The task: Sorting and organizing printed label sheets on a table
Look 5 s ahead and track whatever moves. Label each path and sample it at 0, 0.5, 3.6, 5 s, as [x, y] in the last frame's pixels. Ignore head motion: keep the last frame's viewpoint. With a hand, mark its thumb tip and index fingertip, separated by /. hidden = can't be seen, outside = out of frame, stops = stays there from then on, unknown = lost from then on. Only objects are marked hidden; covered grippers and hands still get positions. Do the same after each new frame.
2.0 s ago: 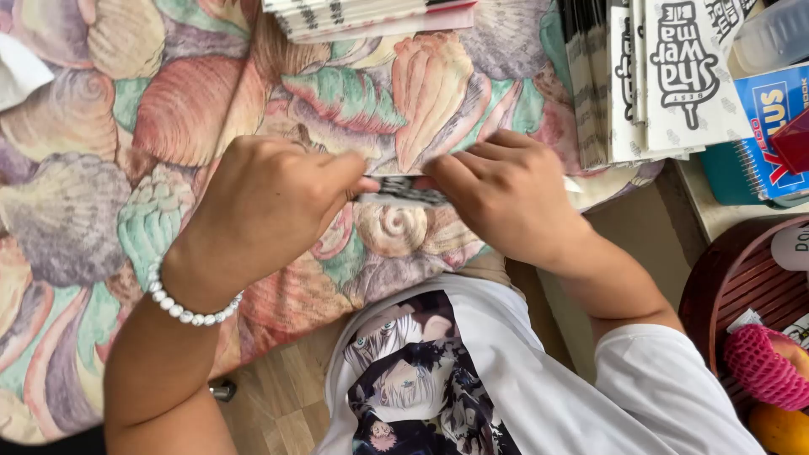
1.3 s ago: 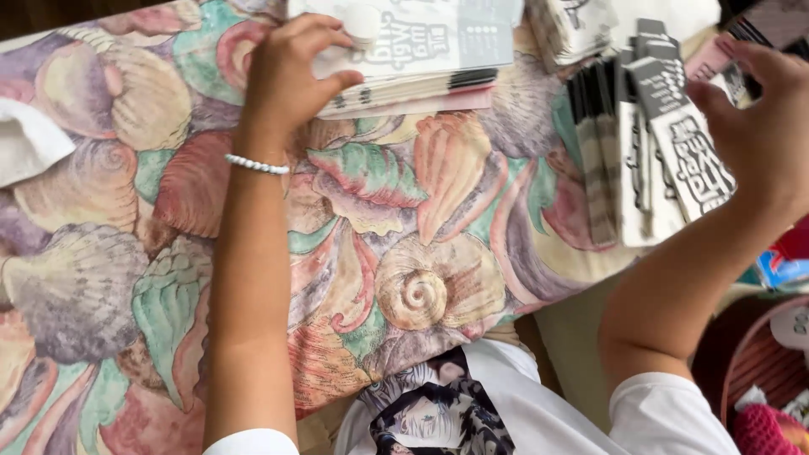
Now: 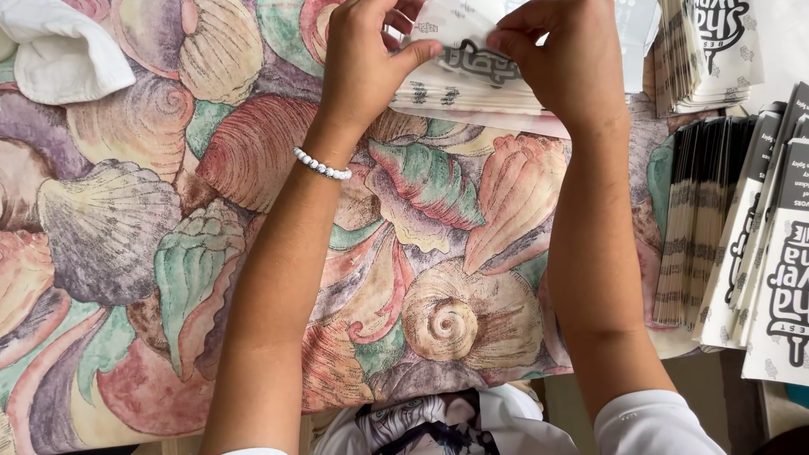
printed shawarma wrapper sheet: [474, 19] [463, 19] outside [449, 142]
left hand: [444, 50]/[423, 14] [434, 25]/[427, 14] unknown
right hand: [491, 35]/[497, 35] [494, 31]/[501, 37] [487, 62]/[518, 33] [521, 163]/[530, 132]

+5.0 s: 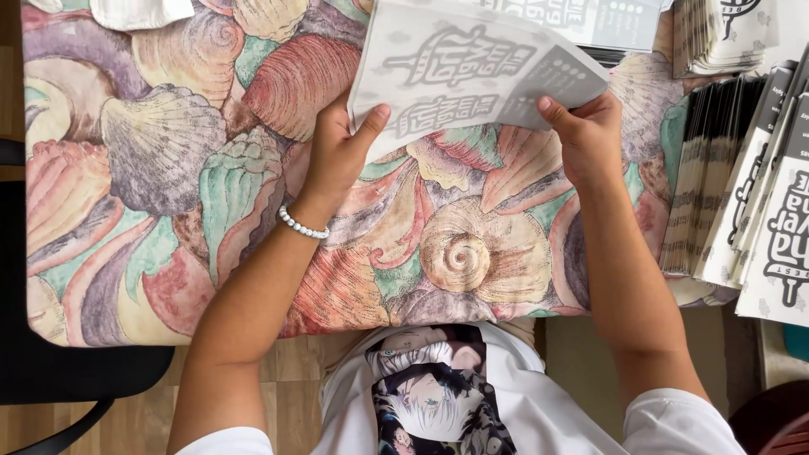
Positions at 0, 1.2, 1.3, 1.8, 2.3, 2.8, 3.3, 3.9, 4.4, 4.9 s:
printed shawarma wrapper sheet: [474, 76] [482, 85] [476, 84] [471, 83] [458, 93] [468, 194] stops
left hand: [387, 107]/[388, 86] [401, 112]/[406, 98] [395, 111]/[401, 95] [398, 113]/[401, 99] [397, 126]/[393, 128] [403, 107]/[405, 90] [429, 120]/[429, 107] [415, 121]/[417, 112] [415, 115]/[418, 112] [424, 114]/[419, 119]
right hand: [539, 102]/[549, 76] [539, 102]/[570, 50] [539, 104]/[569, 52] [565, 85]/[602, 39] [514, 40]/[509, 47] [473, 129]/[466, 128] [477, 129]/[472, 124] [477, 130]/[469, 127] [496, 137]/[470, 128] [474, 141]/[460, 128]

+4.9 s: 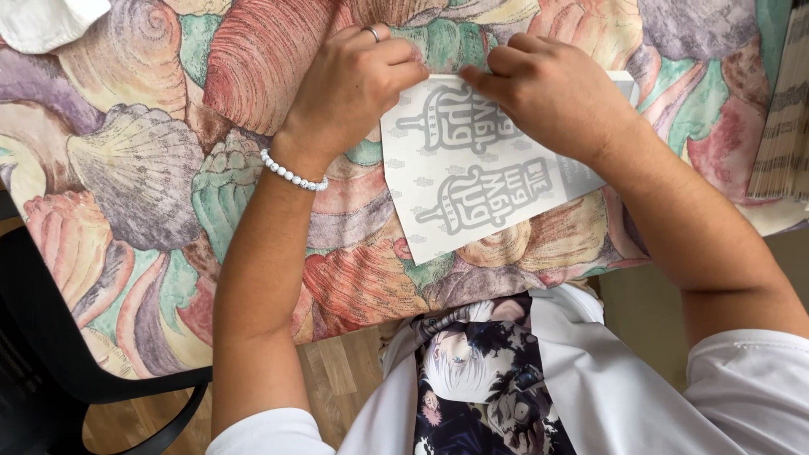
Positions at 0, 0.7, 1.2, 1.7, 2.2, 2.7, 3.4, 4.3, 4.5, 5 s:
left hand: [417, 70]/[413, 79] [409, 76]/[407, 76] [429, 95]/[443, 79] [432, 114]/[444, 77] [430, 115]/[441, 81] [431, 112]/[450, 81] [432, 106]/[481, 75] [428, 109]/[470, 75] [414, 103]/[447, 74] [429, 101]/[448, 81]
right hand: [488, 88]/[467, 73] [496, 88]/[454, 78] [494, 88]/[455, 80] [601, 81]/[545, 75] [609, 63]/[575, 68] [597, 86]/[558, 70] [607, 85]/[522, 75] [516, 110]/[499, 83] [559, 102]/[544, 91] [478, 110]/[461, 82]

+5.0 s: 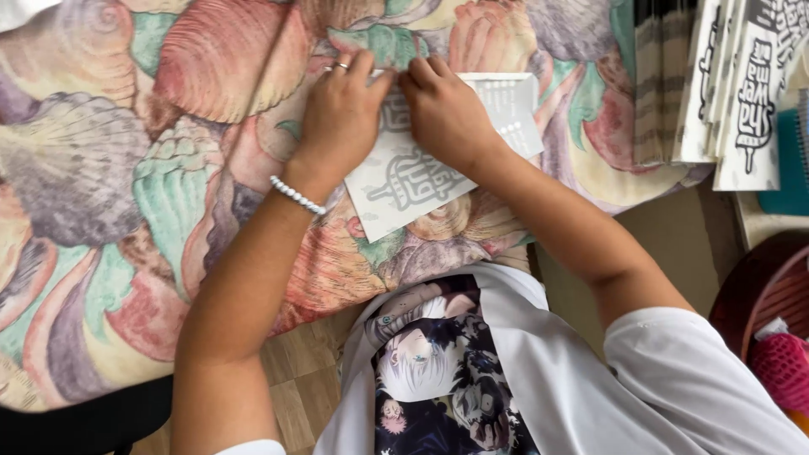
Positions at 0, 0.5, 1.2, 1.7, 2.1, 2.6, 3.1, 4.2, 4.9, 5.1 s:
printed shawarma wrapper sheet: [430, 145] [428, 145] [435, 141] [472, 98] [458, 54] [450, 105] [430, 112] [447, 126] [439, 133] [439, 131]
left hand: [374, 88]/[389, 72] [367, 95]/[392, 70] [451, 110]/[430, 70] [458, 65]/[432, 68] [402, 58]/[410, 50] [315, 104]/[324, 47] [319, 103]/[325, 103] [369, 172]/[369, 172] [363, 171]/[364, 170] [365, 172]/[363, 176]
right hand: [417, 101]/[400, 78] [472, 90]/[469, 95] [516, 82]/[510, 78] [567, 55]/[584, 1] [492, 61]/[497, 42] [456, 64]/[461, 32] [423, 60]/[421, 37] [406, 171]/[405, 170] [418, 172]/[394, 164] [416, 165]/[394, 164]

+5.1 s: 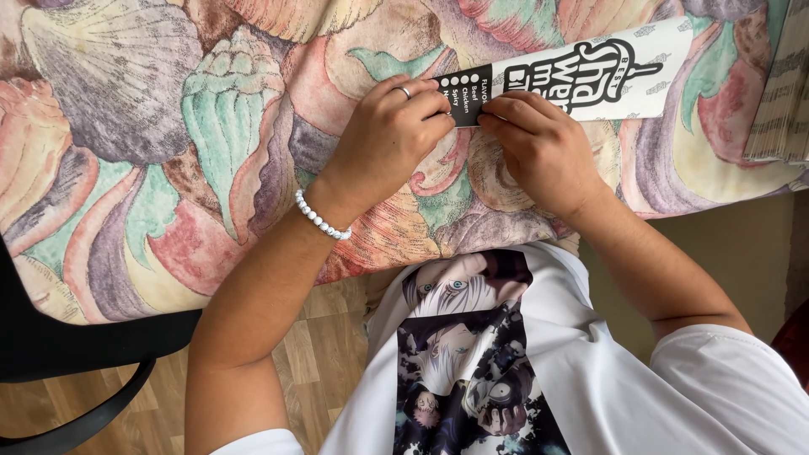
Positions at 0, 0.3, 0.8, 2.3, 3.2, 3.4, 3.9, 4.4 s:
printed shawarma wrapper sheet: [546, 83] [546, 82] [549, 80] [556, 81] [559, 82] [561, 81] [566, 72] [549, 83]
left hand: [449, 122]/[445, 126] [454, 128]/[447, 129] [456, 131]/[459, 125] [462, 126]/[463, 130] [458, 122]/[469, 122] [451, 131]/[467, 122] [465, 129]/[475, 112] [463, 130]/[473, 116]
right hand: [505, 121]/[479, 117] [505, 120]/[483, 119] [532, 128]/[523, 115] [603, 121]/[588, 113] [624, 117]/[603, 110] [608, 111]/[592, 108] [495, 79]/[490, 68] [692, 22]/[700, 46]

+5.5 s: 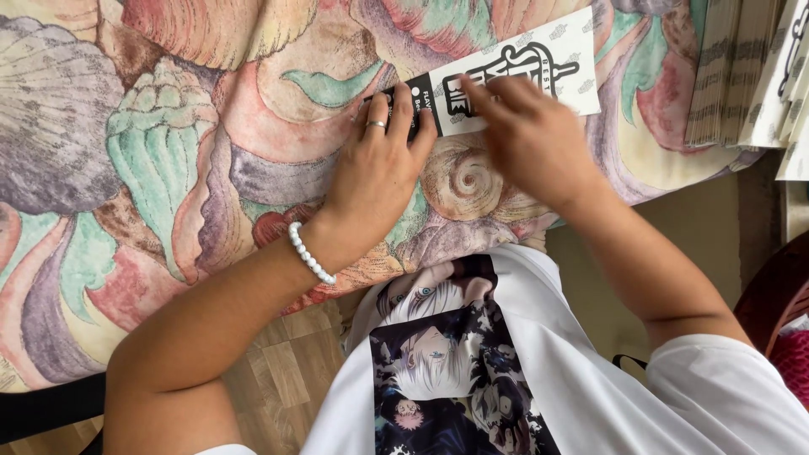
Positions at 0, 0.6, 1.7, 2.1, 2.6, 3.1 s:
printed shawarma wrapper sheet: [487, 86] [488, 85] [496, 79] [485, 88] [507, 90] [451, 114]
left hand: [393, 151]/[422, 110] [410, 145]/[452, 115] [396, 130]/[403, 102] [394, 109]/[390, 106] [436, 96]/[421, 96] [346, 116]/[343, 130]
right hand: [499, 115]/[465, 79] [633, 50]/[632, 45] [411, 110]/[398, 78] [616, 37]/[563, 11] [528, 59]/[541, 15] [750, 63]/[711, 82]

